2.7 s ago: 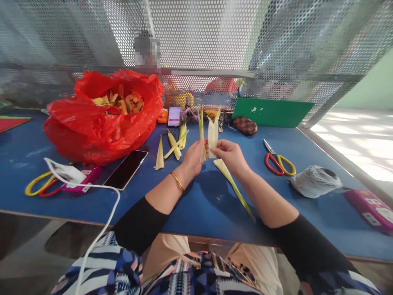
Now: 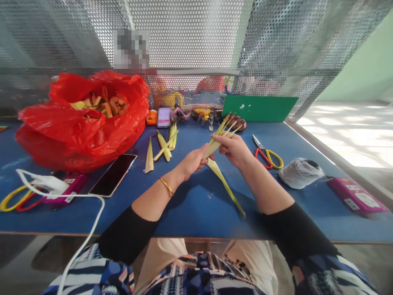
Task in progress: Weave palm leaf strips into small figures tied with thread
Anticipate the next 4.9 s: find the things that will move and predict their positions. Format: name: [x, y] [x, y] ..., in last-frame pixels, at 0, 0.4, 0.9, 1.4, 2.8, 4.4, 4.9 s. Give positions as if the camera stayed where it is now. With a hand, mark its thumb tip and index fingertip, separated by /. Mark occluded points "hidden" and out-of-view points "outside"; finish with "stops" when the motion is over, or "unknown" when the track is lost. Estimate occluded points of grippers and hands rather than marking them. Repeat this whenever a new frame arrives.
bundle of palm leaf strips: [214, 144] [216, 141] [191, 165] [184, 167] [173, 151] [185, 162] [186, 164]
left hand: [212, 143]/[214, 160] [214, 147]/[211, 158] [206, 142]/[206, 151] [211, 150]/[208, 158] [180, 133]/[182, 136] [201, 146]/[200, 152] [200, 148]/[201, 153]
right hand: [212, 136]/[213, 138] [221, 131]/[223, 132] [205, 145]/[208, 147] [204, 145]/[205, 149] [291, 163]/[285, 165] [266, 164]/[270, 163] unknown

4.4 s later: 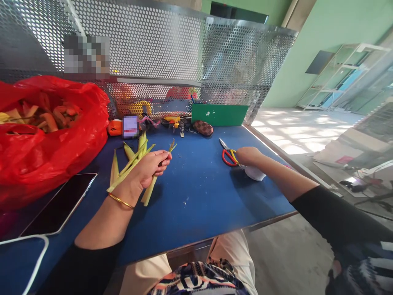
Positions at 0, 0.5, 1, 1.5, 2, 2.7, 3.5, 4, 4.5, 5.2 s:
bundle of palm leaf strips: [156, 172] [157, 173] [158, 173] [159, 174] [163, 177] [163, 169] [163, 170] [158, 168] [160, 170] [157, 162]
spool of white thread: [255, 170] [255, 170] [255, 170] [258, 166] [265, 153] [199, 149] [187, 154] [198, 149] [205, 147] [205, 153]
left hand: [171, 153]/[170, 159] [170, 155]/[171, 161] [172, 156]/[173, 162] [173, 157]/[174, 162] [176, 159]/[176, 165] [179, 152]/[177, 155] [179, 155]/[174, 159] [172, 148]/[159, 154] [167, 146]/[163, 149] [174, 151]/[171, 146]

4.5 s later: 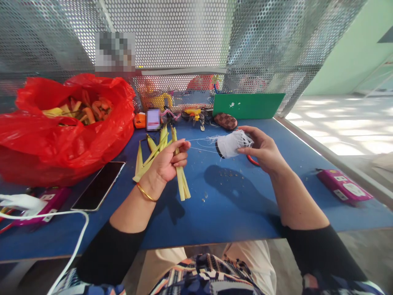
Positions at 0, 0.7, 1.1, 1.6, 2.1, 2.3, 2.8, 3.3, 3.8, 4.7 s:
bundle of palm leaf strips: [180, 166] [177, 157] [191, 163] [187, 158] [185, 158] [188, 157] [188, 158] [184, 155] [171, 151] [186, 155]
spool of white thread: [233, 144] [232, 151] [219, 155] [213, 153] [214, 153] [214, 155] [215, 155] [219, 156] [204, 140] [220, 148]
left hand: [187, 140]/[183, 144] [195, 146]/[191, 141] [216, 168]/[208, 148] [210, 163]/[204, 150] [208, 162]/[202, 146] [210, 164]/[203, 147] [210, 166]/[205, 146] [206, 166]/[204, 144] [193, 150]/[189, 132] [203, 159]/[203, 136]
right hand: [237, 149]/[238, 130] [235, 137]/[234, 145] [227, 137]/[221, 151] [221, 148]/[222, 152] [225, 148]/[229, 149] [222, 152]/[224, 157] [230, 144]/[234, 145] [241, 141]/[241, 139] [246, 142]/[247, 139] [237, 139]/[235, 137]

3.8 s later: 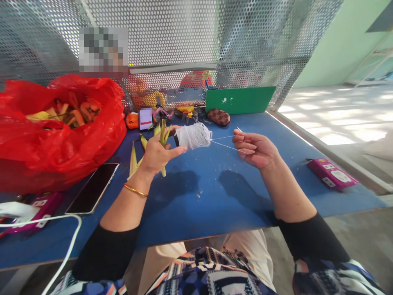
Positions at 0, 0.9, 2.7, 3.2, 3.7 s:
bundle of palm leaf strips: [163, 149] [178, 153] [170, 158] [171, 161] hidden
spool of white thread: [193, 136] [210, 142] [189, 139] [184, 141] [194, 129]
left hand: [185, 147]/[180, 130] [195, 155]/[193, 133] [192, 145]/[185, 137] [190, 144]/[184, 140] unknown
right hand: [236, 136]/[237, 134] [227, 133]/[226, 131] unknown

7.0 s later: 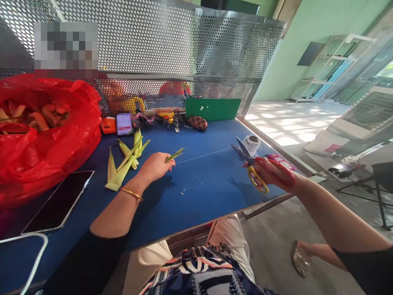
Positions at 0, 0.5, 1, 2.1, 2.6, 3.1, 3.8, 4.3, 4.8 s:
bundle of palm leaf strips: [165, 162] [161, 161] [153, 157] [164, 172] [161, 171] [153, 165] [160, 171] [171, 168] [153, 165]
scissors with red and yellow handles: [253, 166] [240, 164] [225, 169] [218, 160] stops
cut length of white thread: hidden hidden [184, 165] [191, 168] [178, 155] [176, 148] [177, 151] [182, 154] [174, 158]
left hand: [172, 162]/[170, 170] [170, 162]/[169, 168] [166, 160]/[163, 165] [183, 156]/[186, 163] [177, 150]/[177, 156] [165, 145]/[167, 149] [170, 148]/[171, 153] [182, 162]/[187, 169] [173, 158]/[175, 163]
right hand: [252, 158]/[244, 168] [229, 157]/[232, 166] [218, 167]/[222, 167] [174, 148]/[179, 152] [173, 144]/[172, 152] [182, 142]/[185, 148] [181, 150]/[184, 153] [180, 146]/[184, 149] [176, 155]/[177, 160]

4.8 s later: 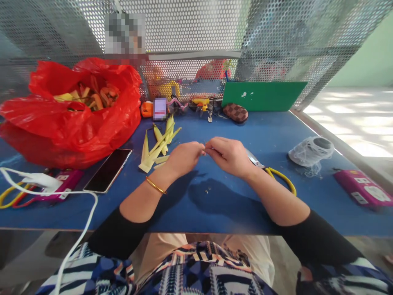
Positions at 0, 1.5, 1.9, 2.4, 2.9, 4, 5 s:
bundle of palm leaf strips: [181, 157] [189, 143] [196, 163] [178, 158] [185, 150] [188, 163] [199, 170]
cut length of white thread: [204, 152] [209, 139] [212, 155] [201, 156] [201, 140] [202, 150] [206, 147]
left hand: [203, 152]/[204, 158] [199, 137]/[203, 143] [209, 162]/[209, 168] [203, 154]/[202, 161] [200, 138]/[201, 141] [205, 146]/[204, 147] [203, 148]/[205, 147]
right hand: [207, 150]/[207, 156] [214, 135]/[218, 143] [211, 140]/[217, 147] [201, 150]/[205, 158] [208, 140]/[208, 147] [205, 146]/[206, 156] [207, 145]/[210, 151]

